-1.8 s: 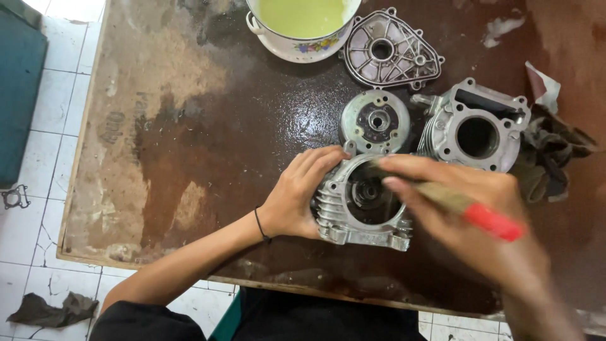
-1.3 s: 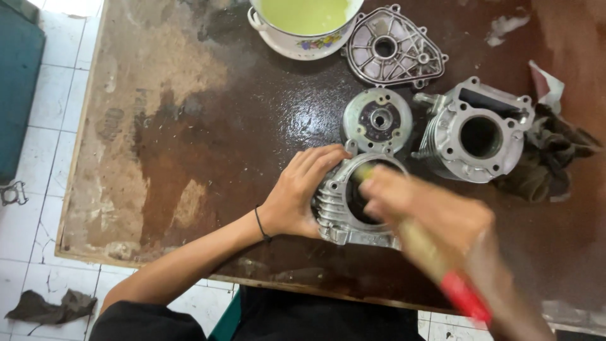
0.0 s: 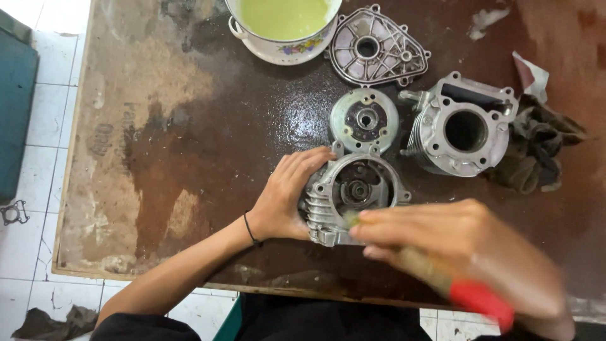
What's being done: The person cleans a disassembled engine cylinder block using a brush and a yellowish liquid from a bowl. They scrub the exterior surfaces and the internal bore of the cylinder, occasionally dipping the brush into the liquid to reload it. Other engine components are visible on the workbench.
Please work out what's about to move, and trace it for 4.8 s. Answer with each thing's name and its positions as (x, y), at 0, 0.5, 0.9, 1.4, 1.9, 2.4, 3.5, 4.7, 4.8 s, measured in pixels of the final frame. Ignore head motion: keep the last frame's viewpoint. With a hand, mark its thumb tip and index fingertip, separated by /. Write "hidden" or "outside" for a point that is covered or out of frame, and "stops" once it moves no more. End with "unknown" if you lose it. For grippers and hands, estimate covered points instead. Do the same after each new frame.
wooden paintbrush with red handle tip: (426, 267) (438, 184) (434, 208) (415, 231) (406, 233) (408, 211) (415, 201) (415, 256) (429, 232)
left hand: (336, 229)/(330, 153) (336, 231)/(328, 152) (335, 234)/(328, 154) (333, 234)/(329, 157) (332, 237)/(327, 157) (329, 238)/(325, 157) stops
right hand: (369, 248)/(353, 226) (383, 212)/(368, 186) (386, 219)/(364, 200) (370, 243)/(354, 216) (368, 240)/(356, 213) (364, 210)/(355, 185) (372, 196)/(363, 176) (376, 238)/(351, 213) (390, 230)/(371, 208)

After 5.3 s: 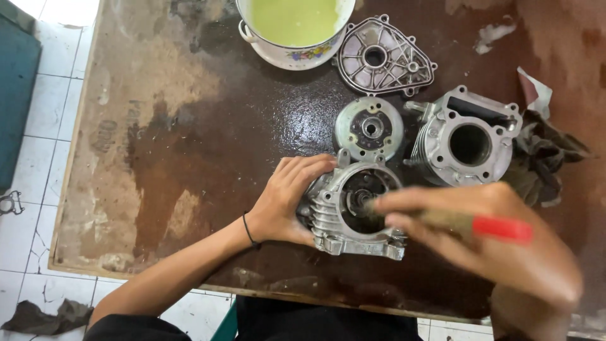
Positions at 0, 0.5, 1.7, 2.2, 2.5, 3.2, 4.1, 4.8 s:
wooden paintbrush with red handle tip: (443, 219) (456, 239) (456, 186) (441, 228) (445, 193) (488, 196) (498, 139) (482, 126)
right hand: (395, 226)/(374, 208) (403, 244)/(385, 225) (381, 181)/(379, 163) (364, 212)/(363, 190) (384, 173)/(386, 155) (435, 209)/(430, 205) (441, 147)/(439, 150) (433, 129)/(428, 140)

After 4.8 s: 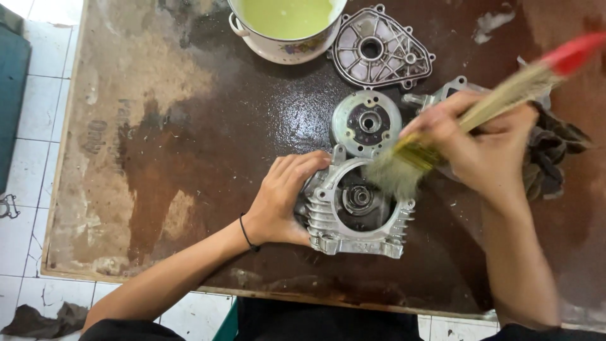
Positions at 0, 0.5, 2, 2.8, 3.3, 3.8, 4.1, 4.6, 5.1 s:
wooden paintbrush with red handle tip: (478, 116) (486, 126) (472, 129) (444, 211) (431, 268) (440, 198) (433, 186) (427, 199) (447, 183)
right hand: (428, 121)/(424, 132) (446, 98)/(436, 115) (446, 99)/(430, 120) (387, 181)/(386, 190) (354, 260)/(354, 232) (377, 179)/(379, 181) (380, 185)/(383, 193) (381, 189)/(390, 202) (384, 172)/(384, 179)

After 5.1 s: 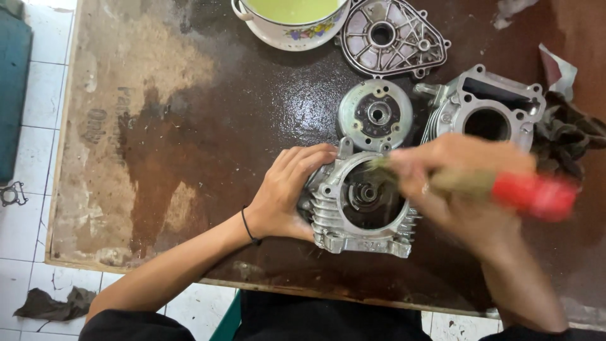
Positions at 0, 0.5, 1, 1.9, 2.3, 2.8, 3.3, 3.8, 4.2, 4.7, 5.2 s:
wooden paintbrush with red handle tip: (462, 183) (461, 188) (428, 243) (426, 237) (428, 233) (471, 217) (428, 270) (452, 263) (423, 282) (428, 253) (409, 273)
right hand: (392, 168)/(392, 175) (392, 167)/(389, 171) (378, 180)/(384, 193) (384, 178)/(385, 180) (376, 195)/(386, 185) (386, 203)/(389, 182) (393, 255)/(379, 214) (381, 249)/(375, 211) (375, 263)/(367, 236) (375, 236)/(363, 211) (364, 242)/(355, 220)

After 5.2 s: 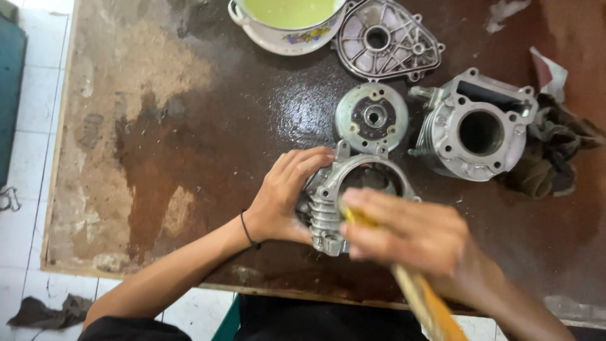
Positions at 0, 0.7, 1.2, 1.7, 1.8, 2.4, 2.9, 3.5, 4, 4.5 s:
wooden paintbrush with red handle tip: (405, 275) (429, 250) (403, 273) (407, 284) (446, 272) (406, 265) (382, 277) (433, 269) (423, 251) (421, 248)
right hand: (361, 244)/(352, 221) (371, 222)/(365, 199) (362, 236)/(352, 212) (362, 249)/(353, 229) (381, 239)/(372, 223) (369, 230)/(358, 204) (345, 237)/(338, 209) (380, 237)/(366, 213) (376, 234)/(358, 213) (372, 223)/(356, 201)

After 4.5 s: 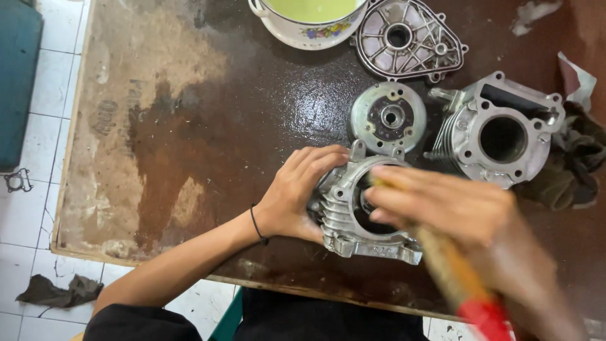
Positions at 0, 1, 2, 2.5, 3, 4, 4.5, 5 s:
wooden paintbrush with red handle tip: (437, 254) (448, 286) (471, 263) (458, 265) (448, 287) (490, 229) (486, 245) (462, 256)
right hand: (387, 225)/(371, 202) (383, 251)/(370, 232) (400, 244)/(388, 223) (389, 244)/(377, 222) (393, 262)/(376, 240) (403, 224)/(398, 210) (403, 230)/(394, 215) (402, 225)/(390, 203)

